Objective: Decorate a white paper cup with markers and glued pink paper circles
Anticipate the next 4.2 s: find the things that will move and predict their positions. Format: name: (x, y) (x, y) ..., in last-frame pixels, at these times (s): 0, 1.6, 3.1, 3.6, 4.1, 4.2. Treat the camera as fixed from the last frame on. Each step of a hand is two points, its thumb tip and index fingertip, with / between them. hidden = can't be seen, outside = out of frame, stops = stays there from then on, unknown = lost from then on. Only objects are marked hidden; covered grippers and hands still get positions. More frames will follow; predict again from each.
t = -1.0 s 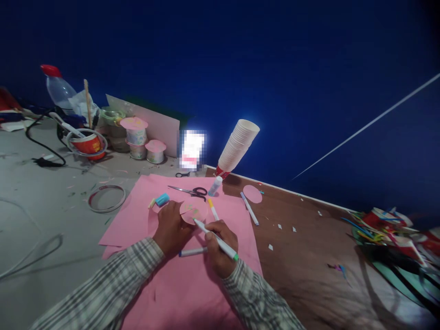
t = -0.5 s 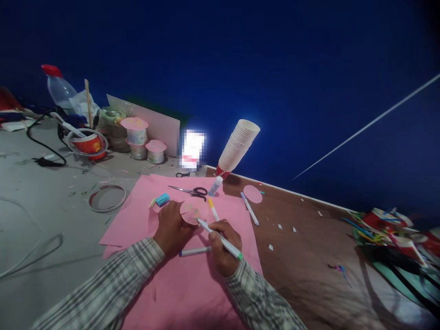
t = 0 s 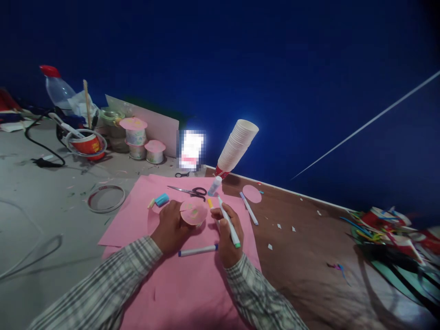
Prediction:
white marker with green end: (229, 223) (229, 230) (219, 226) (220, 225) (219, 228) (219, 228)
right hand: (223, 220)/(223, 205) (226, 225)/(216, 215) (213, 221)/(208, 214) (213, 221)/(209, 213) (212, 223)/(207, 216) (212, 223)/(207, 217)

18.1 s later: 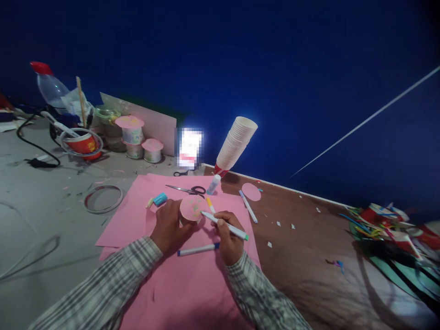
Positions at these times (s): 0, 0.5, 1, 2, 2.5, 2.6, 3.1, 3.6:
white marker with green end: (225, 226) (225, 226) (224, 228) (233, 218) (230, 221) (230, 221) (234, 231) (229, 227)
right hand: (220, 220)/(213, 219) (220, 221)/(214, 218) (219, 222)/(212, 220) (231, 213)/(224, 204) (227, 217)/(221, 206) (229, 218)/(222, 207) (228, 223)/(219, 218) (221, 221)/(215, 215)

